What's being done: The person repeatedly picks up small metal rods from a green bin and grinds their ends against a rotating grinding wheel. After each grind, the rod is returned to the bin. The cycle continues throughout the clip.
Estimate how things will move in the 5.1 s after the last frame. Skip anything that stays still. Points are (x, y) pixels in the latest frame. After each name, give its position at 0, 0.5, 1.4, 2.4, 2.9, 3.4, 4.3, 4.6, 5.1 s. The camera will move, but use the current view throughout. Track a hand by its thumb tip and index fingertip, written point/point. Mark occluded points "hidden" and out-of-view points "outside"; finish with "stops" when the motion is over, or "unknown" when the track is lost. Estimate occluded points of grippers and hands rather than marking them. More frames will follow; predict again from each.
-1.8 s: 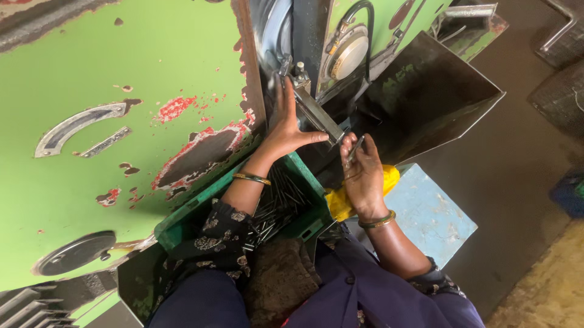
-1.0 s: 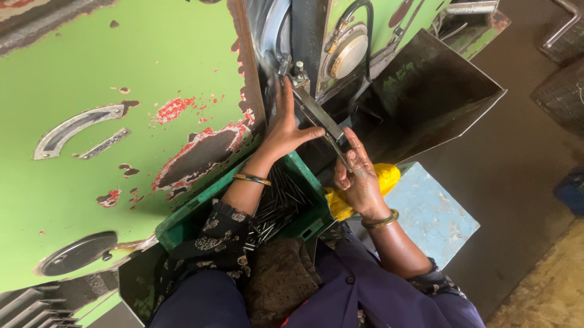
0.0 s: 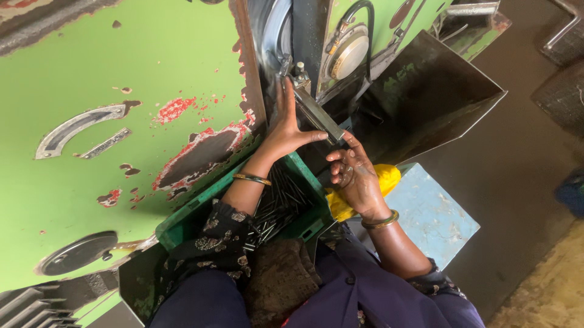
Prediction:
left hand: (324, 137)/(283, 77) (309, 111)/(286, 77) (295, 98)/(285, 78) (284, 85)/(287, 82) (298, 167)/(298, 140) (267, 186)/(275, 164) (269, 200)/(272, 172) (261, 173)/(266, 152) (277, 172)/(280, 172)
right hand: (350, 151)/(343, 134) (350, 151)/(343, 134) (349, 153)/(343, 135) (346, 151)/(341, 133) (344, 154)/(342, 134) (338, 158)/(349, 137) (321, 172)/(323, 161) (293, 191)/(291, 181) (229, 250)/(214, 239)

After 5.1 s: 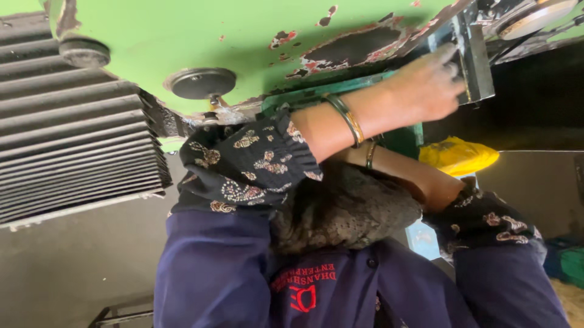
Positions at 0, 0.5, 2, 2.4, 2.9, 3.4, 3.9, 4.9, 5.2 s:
left hand: (427, 99)/(428, 101) (452, 122)/(446, 122) (456, 129)/(451, 125) (452, 129)/(447, 122) (455, 123)/(450, 115) (451, 124)/(444, 119) (454, 122)/(449, 121) (449, 123)/(444, 123) (448, 111)/(449, 106)
right hand: (317, 151)/(305, 136) (301, 157)/(294, 143) (300, 163)/(294, 149) (300, 161)/(295, 146) (302, 159)/(297, 144) (303, 158)/(298, 143) (306, 155)/(301, 140) (371, 142)/(369, 128) (367, 141)/(365, 125)

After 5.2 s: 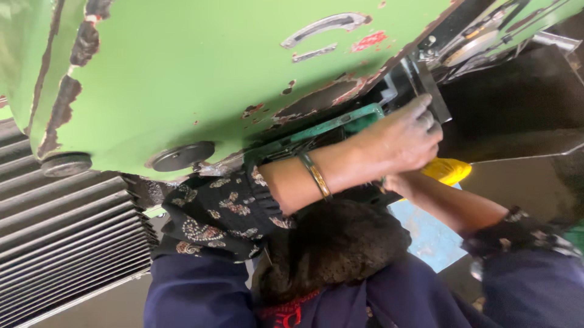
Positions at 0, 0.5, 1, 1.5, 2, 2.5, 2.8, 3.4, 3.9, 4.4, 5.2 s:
bunch of small metal rods: hidden (355, 170) (463, 163) (440, 148) (444, 149) (446, 144) (449, 148) (445, 147) (441, 147) (445, 148) (439, 151)
left hand: (413, 147)/(413, 142) (412, 139)/(417, 133) (403, 136)/(430, 109) (430, 83)/(412, 45) (429, 112)/(420, 46) (431, 111)/(423, 47) (425, 81)/(421, 45) (430, 96)/(419, 44) (436, 113)/(423, 42) (425, 83)/(420, 44) (420, 80)/(416, 46)
right hand: (349, 175)/(343, 161) (351, 182)/(347, 172) (474, 153)/(462, 133) (447, 133)/(444, 137) (448, 135)/(444, 133) (453, 131)/(447, 125) (454, 133)/(449, 131) (452, 131)/(447, 129) (445, 132)/(439, 130) (449, 135)/(446, 132) (446, 136)/(440, 133)

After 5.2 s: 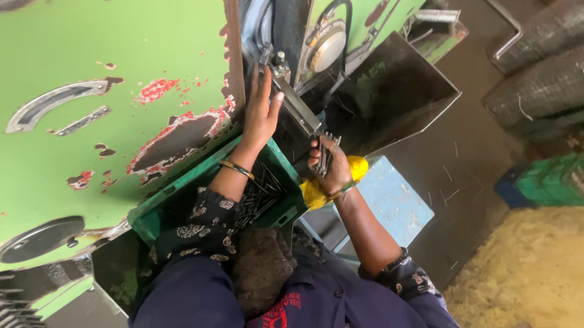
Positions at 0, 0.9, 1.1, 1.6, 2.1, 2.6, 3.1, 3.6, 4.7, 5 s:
left hand: (282, 95)/(265, 65) (287, 103)/(267, 66) (284, 100)/(268, 67) (302, 128)/(264, 66) (298, 111)/(266, 67) (292, 107)/(267, 65) (293, 101)/(267, 63) (297, 119)/(264, 67) (287, 103)/(267, 66) (299, 115)/(265, 66)
right hand: (326, 139)/(321, 137) (330, 134)/(324, 133) (333, 144)/(325, 132) (325, 132)/(318, 133) (325, 136)/(323, 131) (335, 135)/(329, 134) (336, 146)/(329, 146) (330, 137)/(324, 139) (326, 128)/(323, 131) (330, 141)/(327, 155)

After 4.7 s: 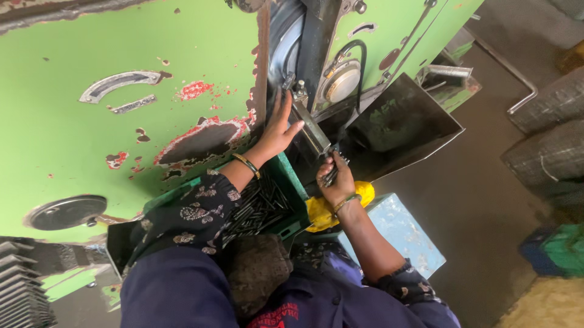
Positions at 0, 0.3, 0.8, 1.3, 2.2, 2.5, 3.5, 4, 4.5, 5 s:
left hand: (302, 124)/(288, 90) (311, 135)/(286, 90) (311, 138)/(287, 93) (314, 147)/(286, 90) (312, 140)/(286, 90) (309, 134)/(287, 91) (305, 128)/(287, 91) (313, 142)/(286, 91) (303, 122)/(287, 91) (314, 144)/(286, 90)
right hand: (336, 151)/(333, 153) (337, 158)/(333, 171) (337, 155)/(330, 164) (337, 156)/(332, 151) (334, 156)/(328, 157) (338, 153)/(331, 159) (339, 153)/(333, 152) (333, 157)/(330, 138) (338, 153)/(335, 142) (342, 153)/(337, 144)

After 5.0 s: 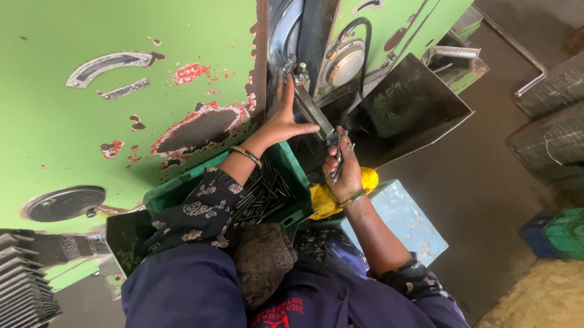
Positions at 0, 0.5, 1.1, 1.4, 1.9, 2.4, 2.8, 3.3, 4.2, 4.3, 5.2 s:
left hand: (317, 130)/(287, 73) (307, 112)/(288, 74) (314, 123)/(287, 74) (304, 107)/(288, 74) (316, 132)/(286, 75) (307, 113)/(288, 74) (307, 107)/(288, 71) (308, 113)/(288, 73) (308, 114)/(288, 74) (307, 112)/(288, 74) (316, 130)/(287, 75)
right hand: (346, 139)/(341, 130) (343, 140)/(338, 146) (344, 138)/(334, 143) (342, 138)/(336, 142) (338, 141)/(332, 136) (342, 138)/(337, 148) (339, 142)/(336, 145) (341, 141)/(338, 147) (350, 138)/(338, 146) (349, 138)/(337, 149) (345, 140)/(329, 133)

